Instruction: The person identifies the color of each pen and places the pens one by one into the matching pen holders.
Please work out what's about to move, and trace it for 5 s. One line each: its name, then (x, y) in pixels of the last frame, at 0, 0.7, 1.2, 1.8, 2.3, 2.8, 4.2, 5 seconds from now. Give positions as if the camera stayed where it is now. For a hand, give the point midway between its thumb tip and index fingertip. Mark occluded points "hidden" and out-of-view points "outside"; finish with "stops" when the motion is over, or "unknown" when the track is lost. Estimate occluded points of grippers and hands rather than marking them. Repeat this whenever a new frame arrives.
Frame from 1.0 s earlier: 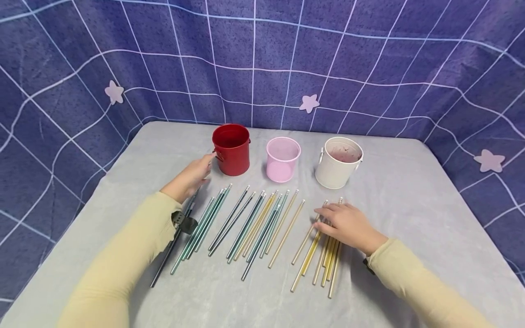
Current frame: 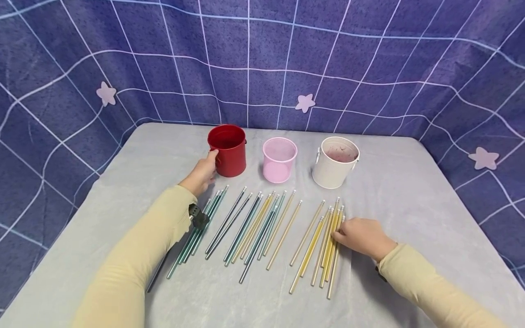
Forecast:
gold pencil: (336, 252) (336, 252) (335, 252) (336, 251) (339, 247) (339, 236) (341, 192) (368, 167)
right hand: (336, 237) (339, 234) (336, 238) (339, 232) (339, 227) (336, 212) (338, 180) (373, 164)

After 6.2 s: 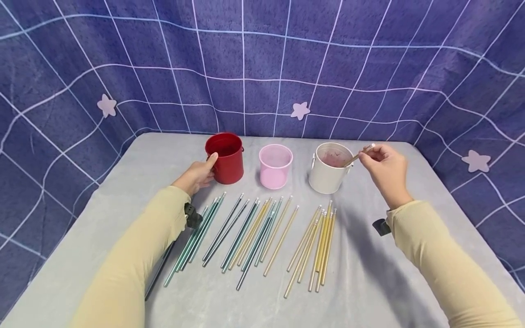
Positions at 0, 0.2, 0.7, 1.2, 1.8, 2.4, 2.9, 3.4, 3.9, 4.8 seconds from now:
gold pencil: (353, 159) (349, 165) (341, 167) stops
gold pencil: (329, 246) (329, 246) (329, 246) (329, 246) (329, 246) (327, 245) (327, 244) (333, 231) (331, 210) (355, 157)
right hand: (356, 154) (352, 159) (341, 165) (341, 168) (332, 199) (325, 235) (326, 238) (326, 226) (327, 208) (344, 161)

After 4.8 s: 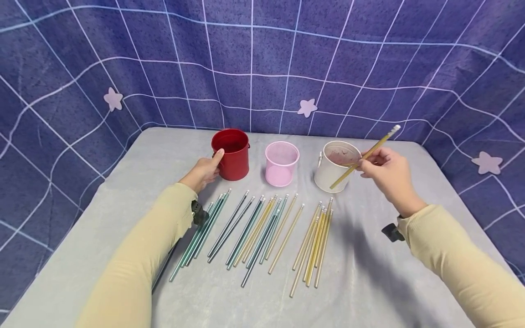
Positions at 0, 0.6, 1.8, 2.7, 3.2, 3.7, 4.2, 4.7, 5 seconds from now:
gold pencil: (365, 157) (384, 149) (363, 161) (353, 164) (348, 164) stops
right hand: (354, 160) (374, 148) (356, 162) (351, 167) (347, 176) (327, 236) (323, 237) stops

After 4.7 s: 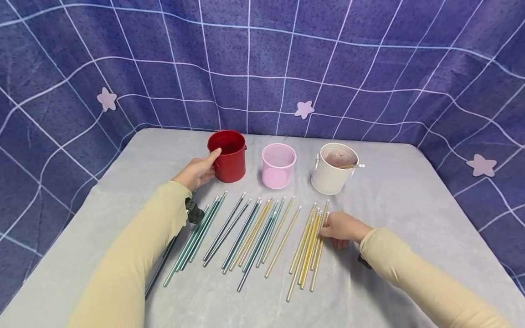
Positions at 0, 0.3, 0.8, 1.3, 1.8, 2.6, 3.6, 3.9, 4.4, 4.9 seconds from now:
gold pencil: (320, 251) (320, 250) (328, 245) (330, 222) (340, 190) (376, 146) (366, 159) (358, 162) (353, 165) (353, 164)
right hand: (321, 237) (319, 236) (322, 229) (323, 202) (337, 176) (379, 136) (367, 152) (358, 159) (353, 163) (350, 177)

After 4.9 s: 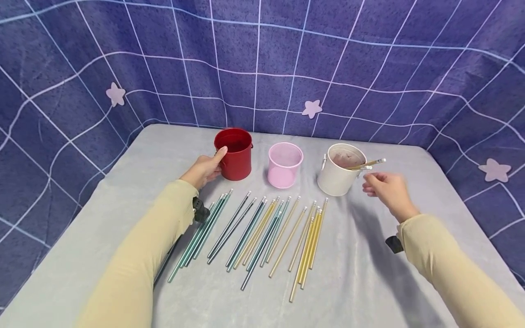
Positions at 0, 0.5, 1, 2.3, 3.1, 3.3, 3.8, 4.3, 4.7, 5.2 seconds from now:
yellow-gold pencil: (311, 250) (311, 250) (311, 250) (323, 243) (328, 213) (332, 209) (338, 173) (357, 150) (393, 152) (381, 160)
right hand: (358, 178) (329, 233) (322, 236) (316, 232) (322, 200) (327, 193) (337, 164) (361, 146) (398, 146) (385, 155)

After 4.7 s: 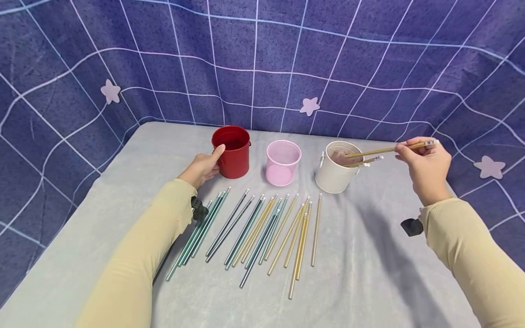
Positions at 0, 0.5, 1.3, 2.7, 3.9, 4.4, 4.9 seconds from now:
yellow-gold pencil: (391, 149) (379, 157) (374, 159) (362, 162) stops
gold pencil: (317, 230) (317, 230) (317, 230) (317, 230) (320, 231) (321, 221) (326, 194)
right hand: (395, 144) (383, 152) (375, 152) (338, 196) (317, 225) (315, 217) (322, 191)

